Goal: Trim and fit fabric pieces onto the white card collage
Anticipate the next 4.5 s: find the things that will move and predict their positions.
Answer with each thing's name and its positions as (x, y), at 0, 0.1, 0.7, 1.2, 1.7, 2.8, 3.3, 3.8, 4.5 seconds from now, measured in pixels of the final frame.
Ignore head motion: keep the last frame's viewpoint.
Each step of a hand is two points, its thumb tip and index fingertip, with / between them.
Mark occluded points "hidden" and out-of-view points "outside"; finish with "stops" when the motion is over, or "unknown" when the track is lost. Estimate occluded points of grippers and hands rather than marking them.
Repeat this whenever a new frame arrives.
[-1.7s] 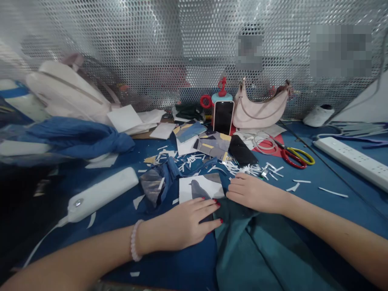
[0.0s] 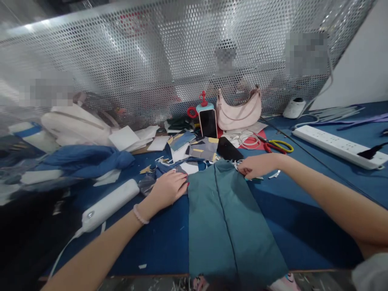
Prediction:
teal fabric piece: (229, 226) (229, 225) (228, 220) (230, 226) (230, 225) (212, 195) (204, 185) stops
green craft knife: hidden hidden (243, 151) (232, 172) (235, 172) (206, 168) (208, 169) (203, 166) hidden
left hand: (187, 184)/(188, 182) (189, 186)/(188, 180) (192, 191)/(196, 180) (191, 192)/(198, 183) (189, 189)/(195, 183) (190, 184)/(194, 185) (187, 185)/(191, 188) (186, 186)/(191, 192) (189, 191)/(191, 194)
right hand: (248, 178)/(249, 178) (250, 178)/(250, 176) (248, 154)/(242, 155) (233, 168)/(230, 173) (242, 166)/(241, 173) (211, 158)/(211, 163) (209, 162)/(210, 164) (206, 157)/(206, 161) (196, 161)/(200, 164)

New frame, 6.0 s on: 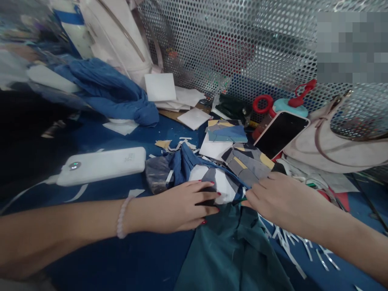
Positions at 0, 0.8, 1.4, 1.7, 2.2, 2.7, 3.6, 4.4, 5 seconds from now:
teal fabric piece: (232, 251) (235, 254) (236, 254) (238, 265) (236, 261) (237, 261) (236, 268) (236, 258) (238, 253)
green craft knife: (244, 199) (251, 210) (252, 210) (255, 211) (235, 203) (236, 204) (306, 205) (248, 208) (254, 211)
left hand: (206, 223)/(216, 214) (207, 220)/(218, 203) (204, 217)/(220, 205) (205, 218)/(219, 198) (208, 221)/(220, 196) (207, 221)/(221, 197) (206, 224)/(222, 198) (206, 223)/(220, 198) (207, 219)/(216, 205)
right hand: (249, 197)/(260, 206) (257, 211)/(270, 223) (262, 205)/(269, 221) (264, 207)/(268, 213) (238, 195)/(243, 201) (251, 200)/(250, 207) (247, 213)/(250, 221) (277, 213)/(266, 222) (281, 214)/(261, 212)

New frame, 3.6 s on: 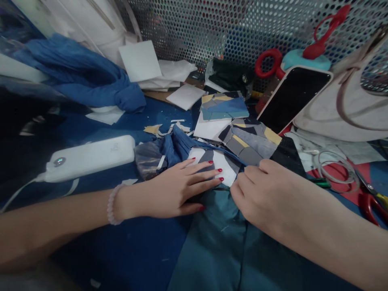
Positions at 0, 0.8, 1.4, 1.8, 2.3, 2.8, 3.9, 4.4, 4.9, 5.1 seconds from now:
teal fabric piece: (235, 249) (237, 239) (237, 238) (236, 238) (236, 241) (236, 241) (211, 261) (241, 248) (287, 256) outside
green craft knife: (320, 183) (250, 190) (256, 192) (257, 190) (250, 191) (261, 186) outside outside hidden hidden
white card collage with gray fabric: (215, 168) (214, 166) (215, 166) (214, 166) (215, 167) (214, 164) (205, 167) (194, 182) (192, 222) (192, 220)
left hand: (203, 207)/(221, 181) (204, 207)/(218, 181) (203, 203)/(214, 189) (202, 204)/(215, 195) (202, 203)/(217, 190) (198, 207)/(218, 188) (203, 205)/(212, 177) (188, 226)/(205, 185) (194, 228)/(206, 196) (197, 210)/(210, 185)
right hand: (248, 195)/(251, 203) (283, 193)/(270, 203) (288, 194)/(264, 193) (288, 193)/(273, 199) (281, 194)/(263, 192) (298, 191)/(261, 186) outside/(226, 283) outside outside/(339, 288) outside

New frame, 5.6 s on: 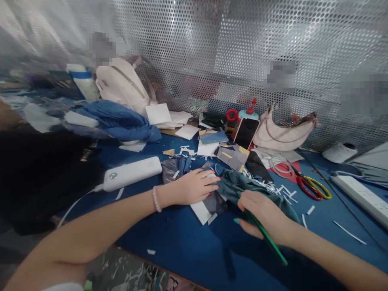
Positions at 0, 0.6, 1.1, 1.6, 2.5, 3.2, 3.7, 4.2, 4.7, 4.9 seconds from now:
green craft knife: (264, 233) (250, 225) (253, 237) (261, 232) (261, 213) (269, 222) (277, 229) (254, 220) (257, 212) (259, 212)
right hand: (237, 212)/(242, 217) (246, 203)/(241, 212) (244, 213)/(240, 223) (240, 220)/(247, 224) (236, 198)/(234, 207) (244, 211)/(245, 217) (247, 210)/(245, 220) (233, 206)/(235, 214) (233, 203)/(240, 213) (235, 205)/(241, 215)

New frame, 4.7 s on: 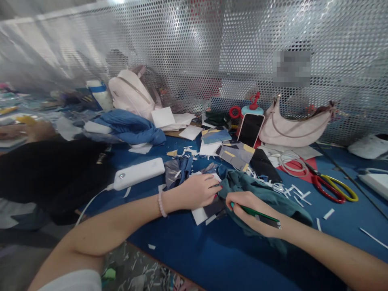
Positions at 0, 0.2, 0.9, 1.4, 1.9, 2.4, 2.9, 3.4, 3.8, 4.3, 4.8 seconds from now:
teal fabric piece: (261, 196) (261, 196) (261, 196) (261, 196) (261, 196) (261, 196) (261, 196) (268, 225) stops
green craft knife: (253, 213) (256, 214) (267, 252) (255, 213) (254, 214) (264, 224) (277, 238) (258, 186) (236, 169) stops
white card collage with gray fabric: (207, 207) (206, 207) (206, 206) (206, 204) (207, 205) (206, 204) (202, 205) (196, 206) stops
left hand: (216, 197)/(219, 192) (215, 196)/(219, 190) (214, 194)/(221, 186) (213, 195)/(222, 184) (213, 195)/(222, 184) (213, 195)/(221, 185) (209, 196)/(220, 187) (205, 203)/(219, 190) stops
right hand: (228, 203)/(237, 213) (230, 205)/(238, 215) (238, 227)/(243, 235) (234, 199)/(233, 210) (228, 200)/(236, 215) (232, 209)/(243, 224) (240, 224)/(252, 244) (234, 200)/(232, 201) (221, 185)/(220, 190) (219, 183)/(216, 189) (219, 180)/(218, 185)

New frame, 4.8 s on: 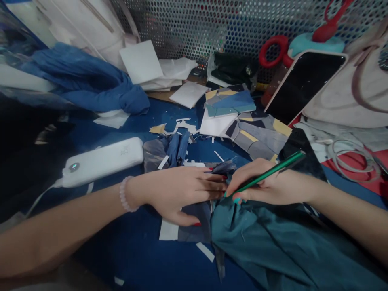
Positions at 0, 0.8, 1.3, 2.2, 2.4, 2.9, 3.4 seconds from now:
teal fabric piece: (288, 247) (304, 256) (309, 266) outside (296, 277) (298, 277) (295, 284)
green craft knife: (266, 175) (276, 173) (278, 174) outside outside outside hidden
white card collage with gray fabric: (186, 222) (188, 222) (190, 221) (192, 224) (190, 222) (193, 208) (189, 211)
left hand: (202, 224)/(220, 204) (203, 226)/(222, 200) (201, 230)/(211, 208) (206, 229)/(215, 209) (208, 224)/(212, 210) (212, 198)/(219, 172) (206, 195)/(208, 154)
right hand: (231, 197)/(226, 202) (242, 193)/(248, 203) (243, 193)/(246, 201) (282, 250)/(264, 248) outside outside outside

